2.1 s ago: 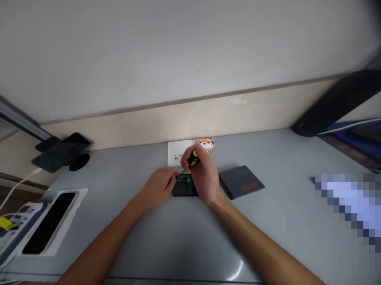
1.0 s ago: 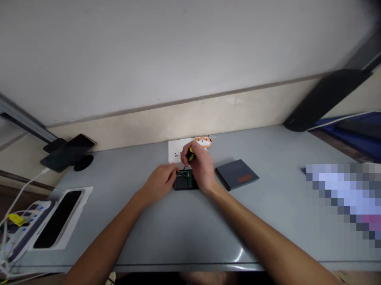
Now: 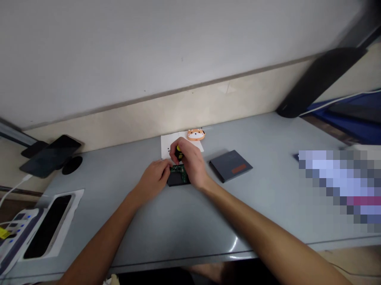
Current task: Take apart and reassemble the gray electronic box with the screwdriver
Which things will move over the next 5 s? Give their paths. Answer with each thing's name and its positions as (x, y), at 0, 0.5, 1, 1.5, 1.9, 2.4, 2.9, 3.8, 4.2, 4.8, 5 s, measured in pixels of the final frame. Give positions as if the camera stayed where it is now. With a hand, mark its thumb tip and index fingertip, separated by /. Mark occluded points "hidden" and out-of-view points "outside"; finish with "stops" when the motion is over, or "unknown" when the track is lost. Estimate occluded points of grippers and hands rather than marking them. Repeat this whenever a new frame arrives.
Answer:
black and yellow screwdriver: (179, 154) (180, 150) (182, 149) (180, 150) (180, 149) (180, 150) (178, 151) (178, 145) (179, 146) (179, 146) (175, 146)
right hand: (178, 141)/(174, 156) (184, 138)/(177, 152) (185, 136)/(179, 151) (183, 137)/(176, 151) (183, 137)/(177, 151) (184, 138)/(176, 150) (180, 140)/(174, 154) (182, 127)/(175, 135) (182, 127)/(182, 137) (178, 130)/(181, 136) (178, 130)/(174, 137)

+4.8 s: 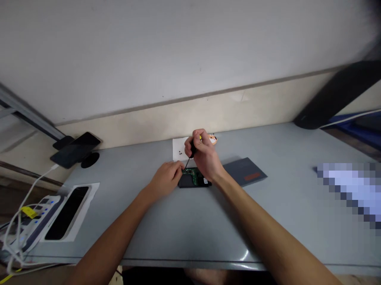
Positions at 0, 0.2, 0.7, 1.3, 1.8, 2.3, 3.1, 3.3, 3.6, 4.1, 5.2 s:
right hand: (194, 134)/(196, 139) (194, 133)/(189, 139) (201, 132)/(191, 135) (204, 132)/(193, 134) (203, 132)/(193, 134) (207, 132)/(196, 136) (203, 135)/(193, 139) (204, 134)/(194, 139) (205, 134)/(195, 141) (207, 133)/(197, 139) (202, 136)/(192, 141)

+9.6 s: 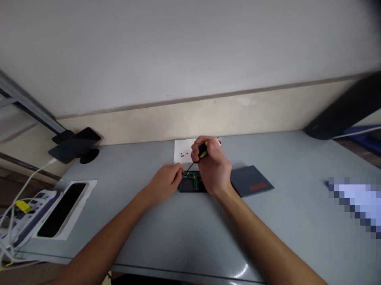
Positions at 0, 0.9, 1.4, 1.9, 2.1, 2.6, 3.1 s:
black and yellow screwdriver: (201, 151) (251, 137) (301, 136) (261, 197) (243, 195) (249, 191) (250, 198)
green circuit board: (195, 180) (195, 180) (195, 180) (193, 177) (197, 177) (210, 209) (210, 207)
gray box cover with orange label: (251, 180) (251, 180) (251, 180) (244, 181) (230, 178) (227, 174) (225, 177)
left hand: (181, 171)/(185, 174) (192, 159)/(192, 161) (199, 163)/(199, 160) (203, 189)/(206, 172) (207, 193)/(210, 172) (225, 238)/(225, 211) (177, 178)/(182, 176)
right hand: (210, 138)/(198, 144) (274, 123)/(256, 125) (325, 123)/(291, 127) (254, 197)/(244, 186) (243, 193)/(228, 182) (241, 191)/(231, 181) (246, 195)/(233, 185)

